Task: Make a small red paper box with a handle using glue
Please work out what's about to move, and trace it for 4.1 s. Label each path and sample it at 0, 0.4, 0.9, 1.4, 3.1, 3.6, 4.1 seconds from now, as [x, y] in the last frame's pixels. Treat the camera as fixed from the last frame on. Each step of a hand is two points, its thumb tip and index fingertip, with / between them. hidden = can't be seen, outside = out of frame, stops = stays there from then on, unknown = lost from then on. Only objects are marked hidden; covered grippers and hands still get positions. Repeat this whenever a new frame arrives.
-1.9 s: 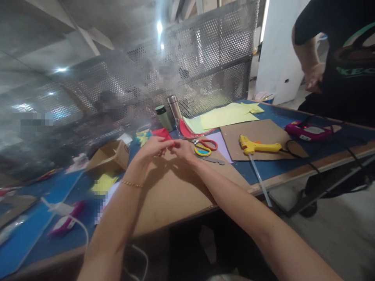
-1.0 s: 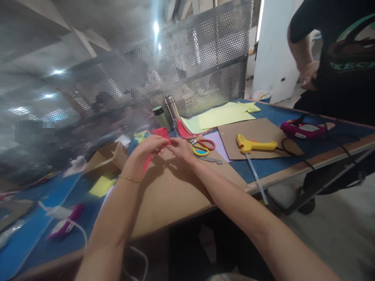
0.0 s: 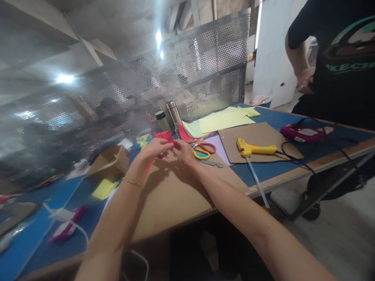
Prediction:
folded red paper: [165, 138] [168, 142] [164, 144] [161, 145] [162, 149] [162, 148] [160, 155]
left hand: [175, 147]/[173, 150] [167, 134]/[167, 144] [163, 143]/[163, 126] [163, 143]/[163, 144] unknown
right hand: [171, 148]/[169, 144] [170, 149]/[168, 143] [168, 150]/[166, 143] [167, 151]/[164, 143] [167, 150]/[171, 150] [167, 149]/[171, 149] [166, 160]/[159, 155]

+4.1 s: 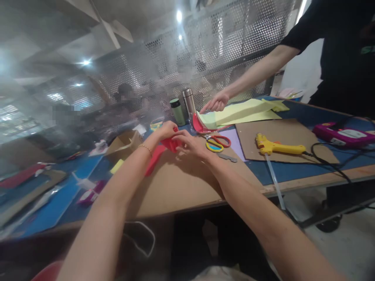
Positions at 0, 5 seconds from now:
folded red paper: [171, 142] [175, 135]
left hand: [175, 138]/[175, 136] [179, 130]/[178, 130]
right hand: [177, 148]/[171, 142] [189, 122]/[183, 133]

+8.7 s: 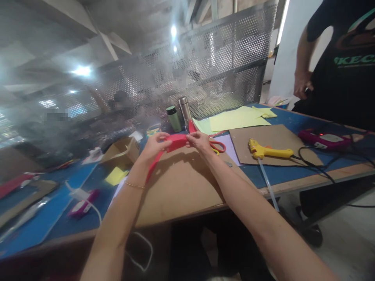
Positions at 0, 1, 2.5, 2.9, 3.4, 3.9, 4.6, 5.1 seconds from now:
folded red paper: [176, 141] [173, 145] [171, 146] stops
left hand: [173, 142]/[170, 138] [163, 146]/[163, 148] [162, 144]/[160, 144] [160, 144]/[159, 146] [155, 144]/[155, 146] [160, 145]/[160, 147] stops
right hand: [182, 136]/[188, 136] [178, 138]/[186, 139] [182, 139]/[184, 141] stops

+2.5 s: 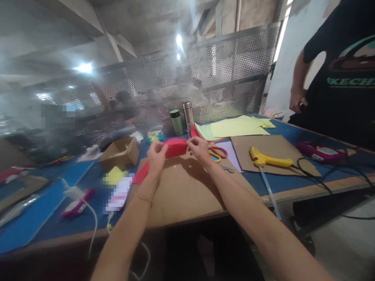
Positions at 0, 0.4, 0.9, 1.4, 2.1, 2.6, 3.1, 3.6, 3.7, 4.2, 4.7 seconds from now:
left hand: [166, 145]/[164, 146] [164, 146]/[163, 147] [158, 145]/[158, 146] [163, 146]/[163, 149] [163, 146]/[162, 148] [162, 146]/[163, 148] [166, 145]/[161, 135] [171, 148]/[169, 145] [170, 147]/[168, 145] [170, 148]/[170, 149] [164, 141]/[172, 152]
right hand: [186, 142]/[188, 144] [186, 143]/[187, 145] [188, 143]/[189, 144] [185, 143]/[187, 144] [184, 140]/[188, 145] [182, 143]/[188, 147] [182, 141]/[188, 146] [182, 141]/[188, 147] [183, 141]/[188, 146] [185, 147]/[180, 139] [184, 152]/[177, 148]

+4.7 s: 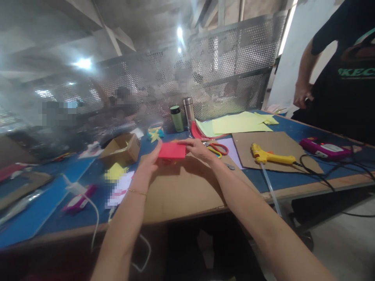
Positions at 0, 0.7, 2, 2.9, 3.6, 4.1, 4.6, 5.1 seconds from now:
folded red paper: [172, 151] [175, 148] [178, 153] [178, 152] [178, 150] [178, 154] [180, 159] [176, 157]
left hand: [164, 137]/[171, 148] [174, 146]/[172, 139] [176, 150]/[174, 149] [177, 150]/[176, 148] [167, 150]/[171, 147] [174, 151]/[174, 145] [179, 153]/[179, 155] [174, 152]/[174, 156]
right hand: [184, 148]/[177, 144] [181, 152]/[185, 151] [181, 157]/[182, 150] [181, 149]/[184, 149] [184, 149]/[184, 145] [184, 142]/[182, 146] [178, 151]/[185, 155] [179, 149]/[186, 154]

